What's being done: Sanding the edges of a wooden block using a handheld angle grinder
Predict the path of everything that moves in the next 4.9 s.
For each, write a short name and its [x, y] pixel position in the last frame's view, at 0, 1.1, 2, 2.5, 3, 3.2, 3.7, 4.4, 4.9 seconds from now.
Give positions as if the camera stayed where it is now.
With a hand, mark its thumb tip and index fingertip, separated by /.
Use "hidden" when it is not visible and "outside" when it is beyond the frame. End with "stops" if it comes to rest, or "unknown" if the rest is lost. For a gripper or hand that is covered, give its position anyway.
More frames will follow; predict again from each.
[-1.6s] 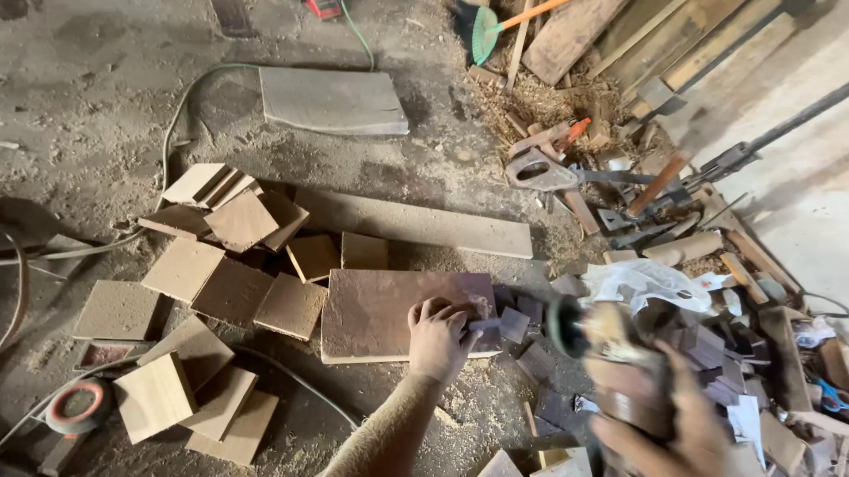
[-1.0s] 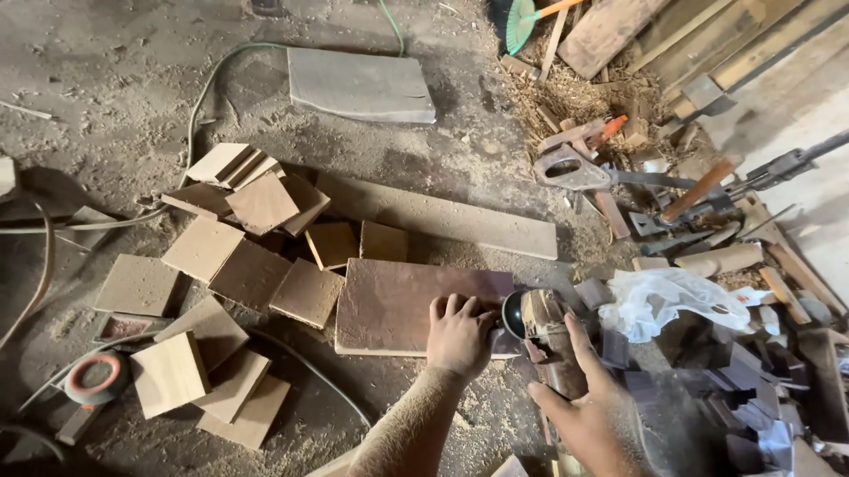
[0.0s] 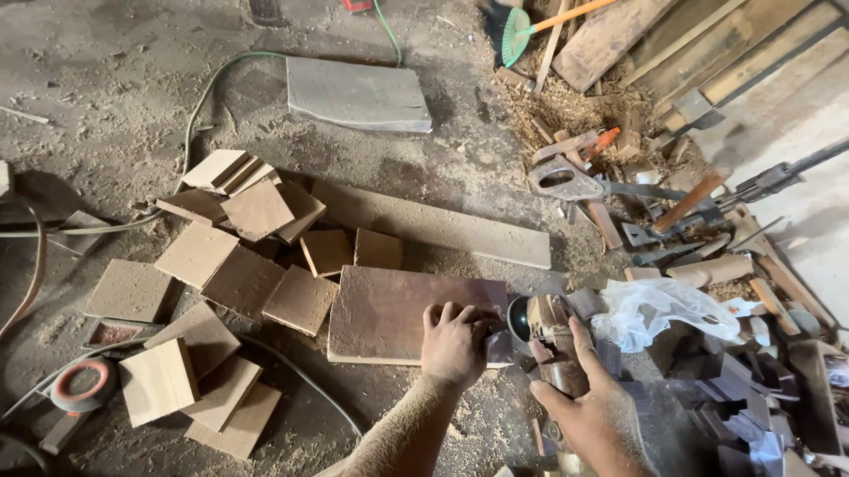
angle grinder: [558, 355] [553, 355] [540, 348] [583, 350] [568, 359] [558, 355] [539, 349] [555, 352] [544, 349]
left hand: [494, 330]/[501, 325] [491, 332]/[498, 325] [495, 330]/[494, 327] [493, 334]/[484, 327] [497, 330]/[490, 325] [500, 327]/[489, 325] stops
right hand: [539, 393]/[575, 323] [535, 392]/[572, 320] [520, 389]/[562, 312] [559, 386]/[614, 320] [545, 398]/[590, 330] [537, 396]/[577, 324] [520, 390]/[562, 313] [536, 391]/[572, 322] [525, 388]/[567, 316]

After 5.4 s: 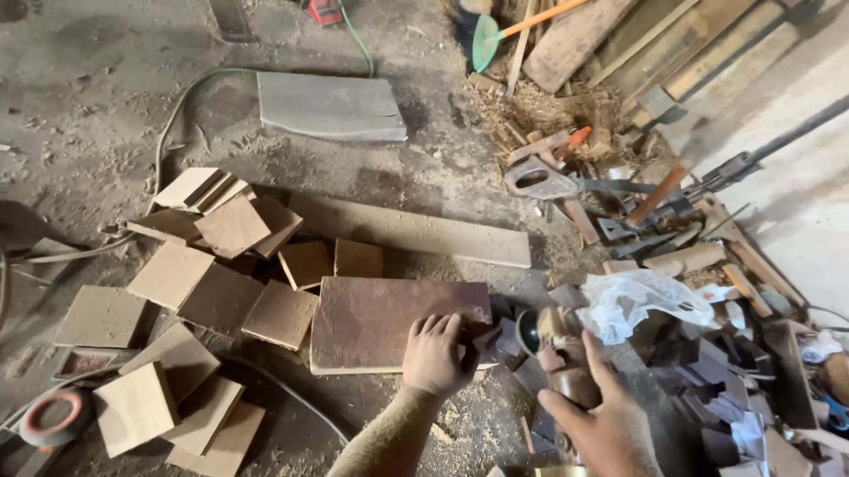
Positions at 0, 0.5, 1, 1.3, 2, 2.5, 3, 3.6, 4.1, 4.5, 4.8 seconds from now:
angle grinder: [568, 366] [548, 354] [529, 349] [528, 348] [540, 345] [535, 344] [572, 356] [546, 350] [524, 349] [544, 346] [570, 353]
left hand: [473, 343]/[466, 327] [486, 328]/[491, 325] [484, 329]/[476, 323] [484, 328]/[474, 326] [483, 328]/[481, 322] [481, 328]/[478, 323] [477, 342]/[470, 331] [486, 335]/[475, 324] stops
right hand: [542, 401]/[593, 334] [530, 394]/[568, 325] [513, 389]/[544, 317] [511, 390]/[544, 314] [522, 381]/[556, 312] [516, 378]/[553, 307] [550, 394]/[596, 325] [528, 389]/[563, 318] [509, 393]/[538, 321] [528, 382]/[566, 313] [547, 388]/[597, 321]

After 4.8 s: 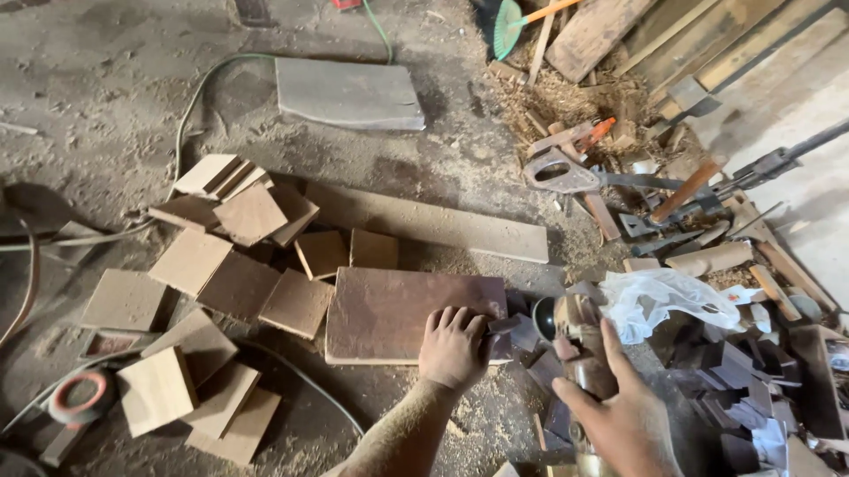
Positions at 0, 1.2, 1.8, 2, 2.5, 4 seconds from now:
angle grinder: [585, 354] [569, 354] [531, 332] [526, 329] [512, 325] [516, 331]
small dark wooden block: [500, 326] [488, 313] [485, 311] [482, 310] stops
right hand: [561, 389]/[613, 320] [543, 386]/[600, 324] [511, 361]/[554, 298] [509, 356]/[549, 293] [497, 351]/[535, 290] [501, 361]/[534, 296]

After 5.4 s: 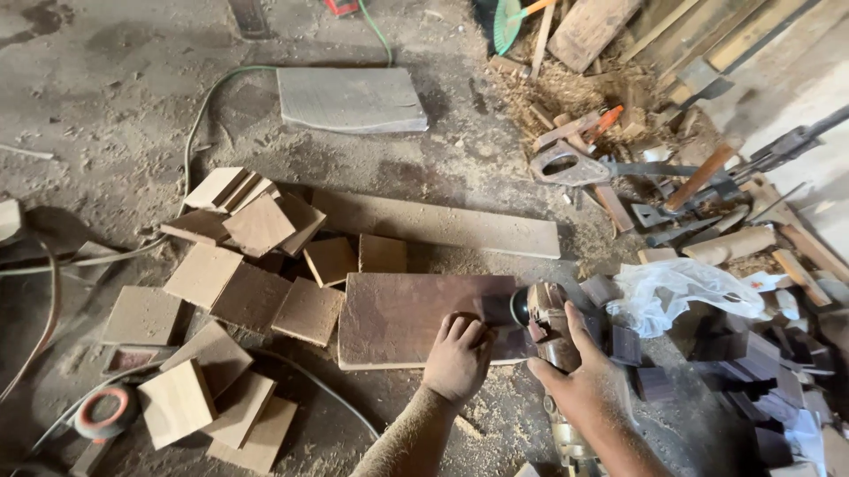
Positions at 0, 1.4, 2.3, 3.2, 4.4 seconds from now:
angle grinder: [553, 339] [558, 349] [540, 339] [524, 333] [604, 376]
small dark wooden block: [494, 310] [505, 324] [504, 327] hidden [503, 310]
left hand: [493, 340]/[493, 333] [520, 384]/[508, 342] [520, 394]/[505, 340] [517, 399]/[507, 344] [498, 319]/[513, 309]
right hand: [536, 367]/[574, 303] [535, 378]/[584, 319] [524, 365]/[567, 305] [535, 371]/[579, 311] [578, 409]/[629, 352]

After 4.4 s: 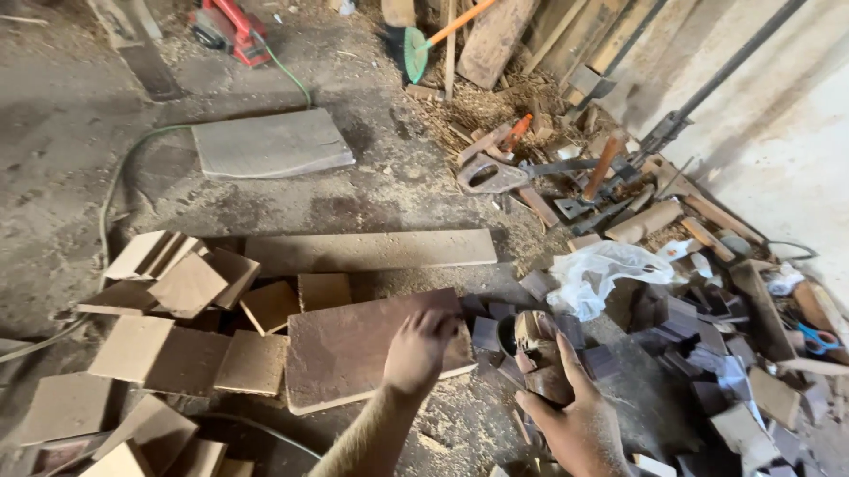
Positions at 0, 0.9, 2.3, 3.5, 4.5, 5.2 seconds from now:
angle grinder: [544, 367] [475, 342] [453, 343] [460, 346] [459, 349] [509, 351]
left hand: [445, 332]/[458, 319] [452, 398]/[438, 348] [451, 398]/[436, 353] [450, 403]/[441, 353] [451, 404]/[441, 353] [454, 391]/[444, 350]
right hand: [524, 404]/[564, 340] [465, 374]/[492, 305] [446, 372]/[461, 308] [449, 369]/[470, 308] [452, 377]/[466, 311] [496, 383]/[528, 310]

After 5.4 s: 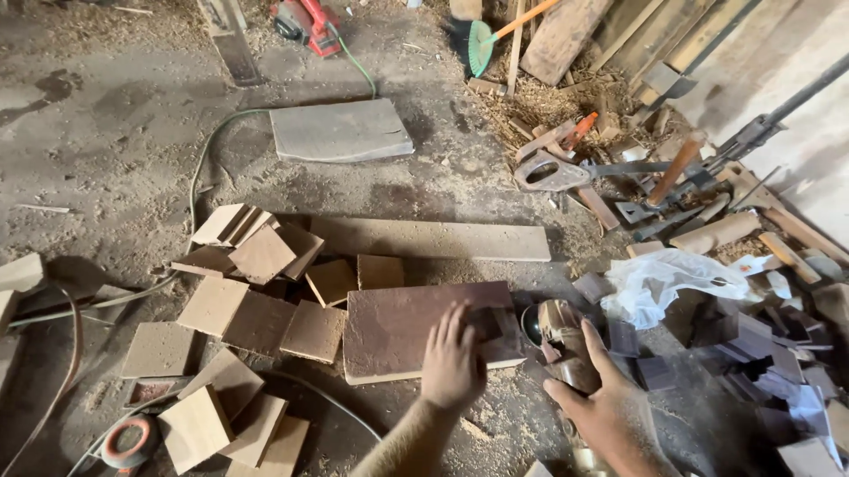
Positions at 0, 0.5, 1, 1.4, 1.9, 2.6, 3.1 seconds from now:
angle grinder: [569, 356] [571, 357] [543, 340] [529, 336] [514, 333] [526, 334] [518, 336]
left hand: [471, 353]/[475, 325] [495, 346]/[492, 316] [505, 379]/[492, 331] [501, 380]/[491, 333] stops
right hand: [553, 390]/[590, 323] [554, 387]/[593, 323] [526, 364]/[567, 303] [516, 364]/[545, 301] [504, 359]/[530, 296] [513, 362]/[543, 298] [505, 362]/[537, 303]

